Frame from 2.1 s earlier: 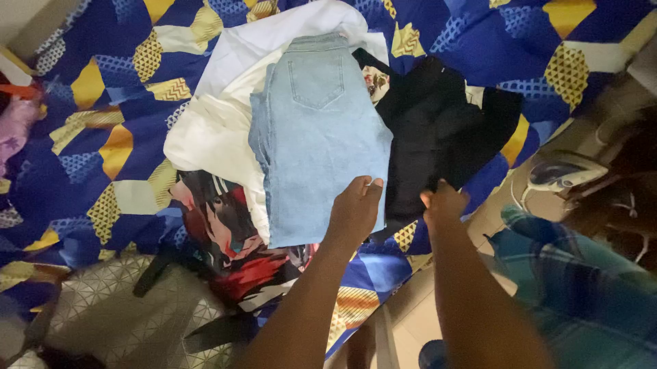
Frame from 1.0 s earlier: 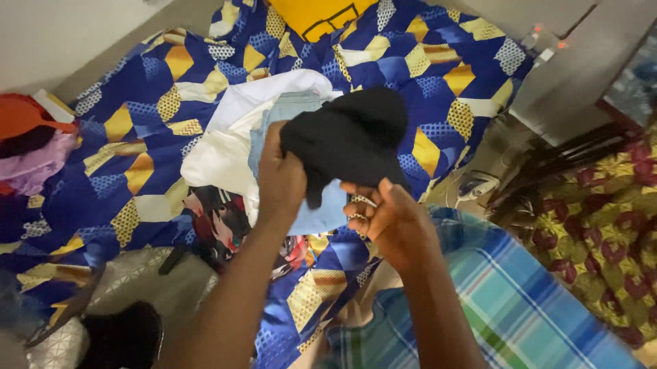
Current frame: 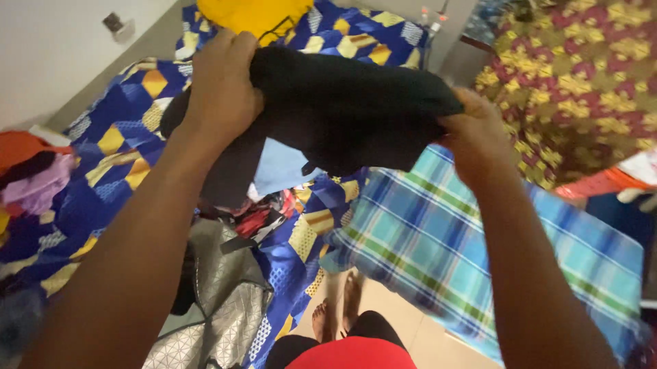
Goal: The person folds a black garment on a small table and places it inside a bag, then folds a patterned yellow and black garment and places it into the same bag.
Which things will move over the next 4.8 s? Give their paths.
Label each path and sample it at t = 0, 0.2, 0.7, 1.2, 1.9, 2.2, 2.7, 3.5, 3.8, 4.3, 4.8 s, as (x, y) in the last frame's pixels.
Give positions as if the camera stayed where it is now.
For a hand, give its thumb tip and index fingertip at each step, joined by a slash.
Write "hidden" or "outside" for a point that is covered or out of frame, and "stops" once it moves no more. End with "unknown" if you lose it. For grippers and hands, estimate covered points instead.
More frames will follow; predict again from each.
black trousers: (334, 111) (408, 117) (521, 260) (488, 273) (473, 250) (522, 258) (489, 250) (492, 255) (500, 257) (465, 282) (492, 271)
left hand: (254, 83)/(255, 52) (318, 70)/(340, 36) (463, 197)/(480, 187) (429, 254)/(420, 248) (389, 230)/(392, 243) (403, 169)/(410, 175) (409, 230)/(408, 232) (442, 220)/(447, 220) (419, 209)/(420, 204) (387, 210)/(393, 215) (394, 169)/(391, 174)
right hand: (437, 114)/(425, 97) (539, 140)/(528, 130) outside (614, 342)/(634, 344) (550, 335)/(537, 325) outside (594, 365)/(585, 356) (570, 357)/(573, 343) outside/(655, 365) outside outside

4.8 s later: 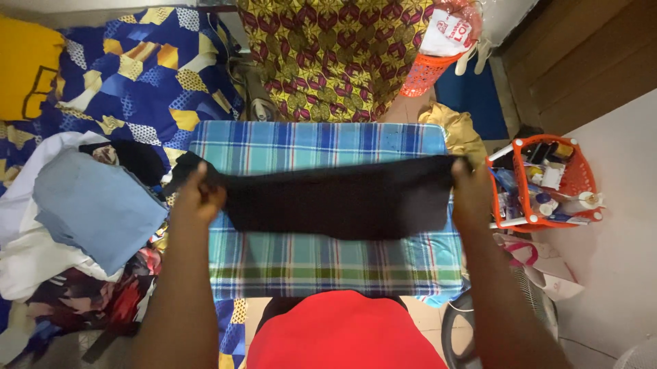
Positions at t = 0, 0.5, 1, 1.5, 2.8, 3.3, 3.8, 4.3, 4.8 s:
black trousers: (328, 203) (309, 182) (312, 197) (318, 199) (325, 202) (325, 216) stops
left hand: (197, 164)/(202, 169) (180, 205)/(188, 212) (183, 221)/(186, 221) (215, 199)/(200, 190) (271, 196)/(268, 191) (279, 245)/(278, 234) (407, 223)/(406, 210) (402, 207)/(404, 192) (415, 224)/(419, 220)
right hand: (457, 163)/(469, 152) (448, 197)/(449, 199) (425, 222)/(425, 228) (423, 206)/(427, 195) (438, 166)/(437, 157) (435, 232)/(441, 226) (432, 243)/(430, 240) (437, 242)/(430, 219) (437, 232)/(429, 201)

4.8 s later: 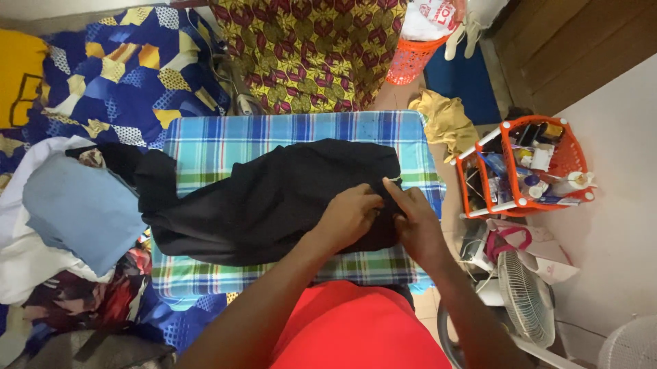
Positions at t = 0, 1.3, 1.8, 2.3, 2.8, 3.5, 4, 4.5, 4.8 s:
black trousers: (282, 203) (285, 199) (290, 185) (291, 181) (181, 42) (289, 173) (286, 188) (295, 189) (303, 188)
left hand: (375, 208)/(379, 204) (238, 234)/(238, 233) (190, 210)/(189, 210) (181, 202)/(185, 201) (13, 114)/(12, 109) (191, 215)/(193, 214) (198, 196)/(202, 187) (182, 174)/(180, 173) (170, 204)/(167, 218)
right hand: (397, 215)/(386, 184) (402, 204)/(403, 189) (417, 165)/(419, 151) (407, 164)/(410, 151) (398, 50)/(396, 37) (413, 204)/(413, 196) (367, 204)/(370, 184) (345, 211)/(360, 180) (267, 200)/(272, 173)

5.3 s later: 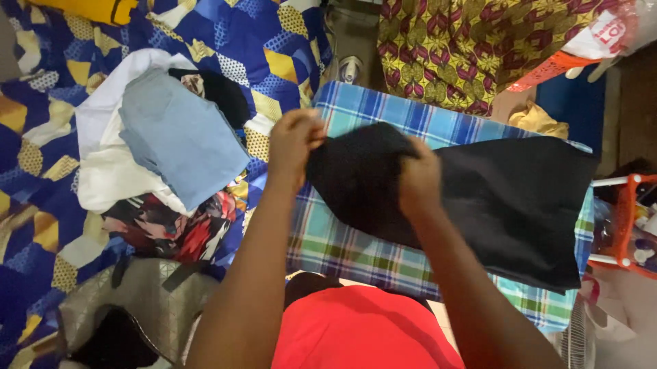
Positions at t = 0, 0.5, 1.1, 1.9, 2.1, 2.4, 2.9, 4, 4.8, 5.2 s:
black trousers: (441, 200) (429, 199) (433, 196) (425, 202) (422, 201) (418, 197) (413, 195) (392, 186) (427, 199) (455, 207)
left hand: (314, 126)/(318, 129) (318, 167)/(312, 173) (284, 174)/(293, 174) (277, 177)/(280, 169) (265, 167)/(238, 152) (252, 183)/(241, 179) (240, 169)/(240, 162) (189, 182)/(194, 173) (413, 196)/(411, 188) (458, 223)/(444, 191)
right hand: (399, 153)/(394, 139) (516, 164)/(549, 139) (376, 228)/(380, 197) (376, 234)/(382, 202) (378, 234)/(381, 203) (377, 232)/(379, 201) (368, 230)/(370, 218) (368, 245)/(359, 216) (489, 201)/(528, 185) (479, 175)/(478, 189)

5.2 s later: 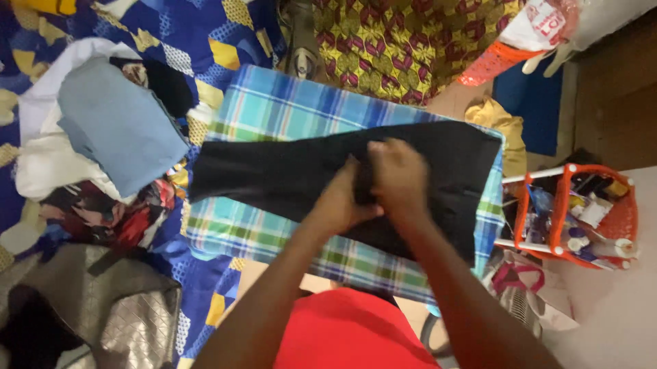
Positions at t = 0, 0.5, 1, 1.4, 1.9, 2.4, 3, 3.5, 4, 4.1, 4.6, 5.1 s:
black trousers: (359, 184) (351, 179) (341, 180) (339, 176) (354, 179) (356, 181) (357, 173) (360, 169) (352, 164) (355, 166) (350, 163) (349, 159)
left hand: (367, 202)/(356, 171) (188, 145)/(187, 131) (186, 157)/(196, 155) (177, 167)/(181, 162) (224, 160)/(222, 146) (221, 143)/(226, 136) (225, 107)/(230, 104) (220, 144)/(220, 151) (203, 140)/(205, 146) (209, 139)/(200, 134) (183, 102)/(184, 104) (195, 128)/(186, 118)
right hand: (373, 150)/(376, 166) (364, 206)/(366, 190) (316, 224)/(320, 206) (305, 225)/(307, 201) (313, 185)/(317, 175) (338, 142)/(328, 124) (356, 141)/(359, 134) (278, 187)/(279, 178) (287, 185)/(284, 180) (288, 187)/(285, 180) stops

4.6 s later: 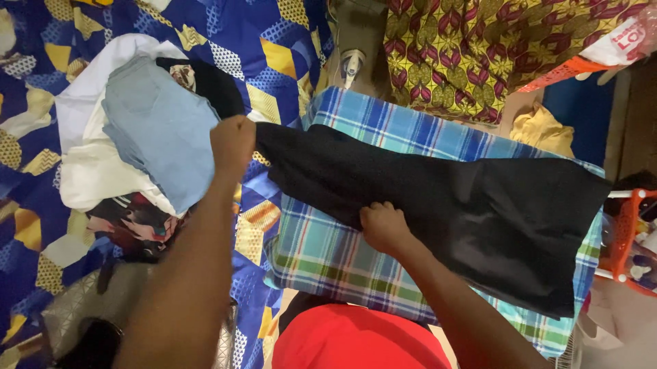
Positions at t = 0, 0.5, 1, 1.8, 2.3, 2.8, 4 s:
black trousers: (436, 207) (435, 203) (434, 206) (434, 199) (422, 202) (391, 208) (474, 239)
left hand: (250, 127)/(250, 128) (258, 152)/(247, 141) (311, 143)/(312, 141) (280, 154)/(274, 151) (246, 158)/(252, 152) (195, 118)/(195, 101) (473, 275)/(472, 252)
right hand: (369, 226)/(367, 219) (364, 226)/(363, 219) (441, 166)/(439, 155) (417, 164)/(425, 149) (338, 202)/(344, 177) (390, 200)/(403, 178) (487, 247)/(483, 239)

